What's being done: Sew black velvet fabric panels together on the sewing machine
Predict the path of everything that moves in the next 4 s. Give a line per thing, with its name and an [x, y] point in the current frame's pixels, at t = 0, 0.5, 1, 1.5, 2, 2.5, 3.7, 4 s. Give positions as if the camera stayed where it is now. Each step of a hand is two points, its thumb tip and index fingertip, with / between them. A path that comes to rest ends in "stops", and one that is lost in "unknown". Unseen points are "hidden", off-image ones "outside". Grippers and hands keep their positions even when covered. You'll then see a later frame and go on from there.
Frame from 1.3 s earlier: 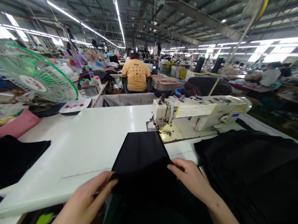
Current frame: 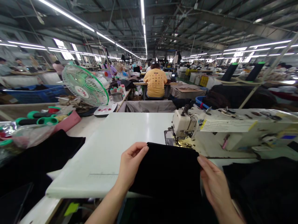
black velvet panel: [168, 171] [169, 172] [170, 171] [170, 172] [159, 178] [163, 167] [163, 143] [161, 134]
left hand: [148, 148]/[148, 148] [147, 147]/[145, 149] [147, 147]/[139, 144] [143, 153]/[134, 152] [171, 142]/[172, 142] [172, 140]/[174, 138] [177, 164]/[183, 163] [175, 150]/[180, 151]
right hand: [197, 158]/[196, 155] [199, 160]/[199, 156] [201, 156]/[200, 155] [201, 156]/[204, 156] [185, 198]/[184, 201] [193, 188]/[188, 188] [186, 165]/[181, 163] [183, 152]/[178, 150]

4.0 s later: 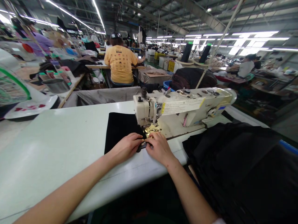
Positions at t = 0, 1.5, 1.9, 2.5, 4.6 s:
black velvet panel: [122, 129] [108, 128] hidden hidden hidden
pile of black fabric panels: [244, 171] [244, 171] [244, 171] [244, 170] [250, 151]
left hand: [140, 144]/[145, 143] [135, 132]/[135, 133] unknown
right hand: [149, 143]/[144, 142] [234, 171]/[232, 173] [242, 177]/[236, 170] [266, 178]/[258, 176] outside

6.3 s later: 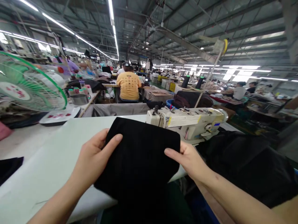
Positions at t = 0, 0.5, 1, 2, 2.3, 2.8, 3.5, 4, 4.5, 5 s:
black velvet panel: [140, 159] [125, 121] [138, 175] [147, 170] [148, 172] [149, 173] [149, 174] [148, 175] [147, 176] [138, 174]
right hand: [167, 149]/[161, 145] [171, 128]/[168, 124] [165, 184]/[157, 182] [169, 153]/[168, 152] [171, 155]/[171, 154] [170, 157]/[171, 156] [172, 156]/[172, 154] [170, 154]/[170, 153] [166, 151]/[169, 150] [159, 184]/[157, 185]

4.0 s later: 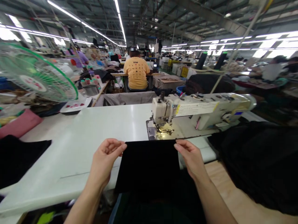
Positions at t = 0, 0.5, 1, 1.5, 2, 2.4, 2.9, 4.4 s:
black velvet panel: [149, 167] [148, 167] [140, 164] [145, 155] [146, 155] [146, 147] [144, 130] [133, 121]
left hand: [128, 146]/[121, 146] [125, 145]/[119, 145] [152, 131]/[152, 130] [156, 129]/[156, 127] [156, 127]/[156, 124] [160, 168]/[165, 167] [157, 146]/[162, 144] [155, 152]/[162, 142]
right hand: [176, 145]/[177, 144] [172, 142]/[175, 141] [163, 174]/[162, 174] [170, 166]/[165, 167] [171, 166]/[165, 166] [170, 165]/[164, 164] [164, 144]/[160, 142] unknown

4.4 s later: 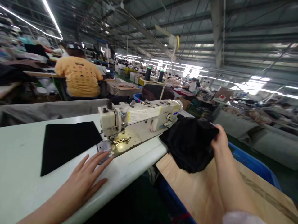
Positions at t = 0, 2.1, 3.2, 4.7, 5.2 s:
black velvet panel: hidden [100, 194] [103, 195] [106, 182] [93, 193]

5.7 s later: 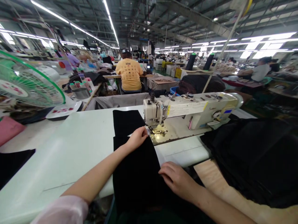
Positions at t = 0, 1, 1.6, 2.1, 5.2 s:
black velvet panel: [136, 171] [137, 150] [135, 131] [131, 126] [123, 117]
left hand: [146, 135]/[146, 136] [154, 160]/[158, 159] [149, 146]/[153, 145] [147, 134]/[149, 130] [175, 136]/[167, 145]
right hand: [164, 175]/[160, 178] [166, 172]/[158, 169] [156, 145]/[153, 145] [162, 145]/[158, 137] [270, 137]/[209, 150]

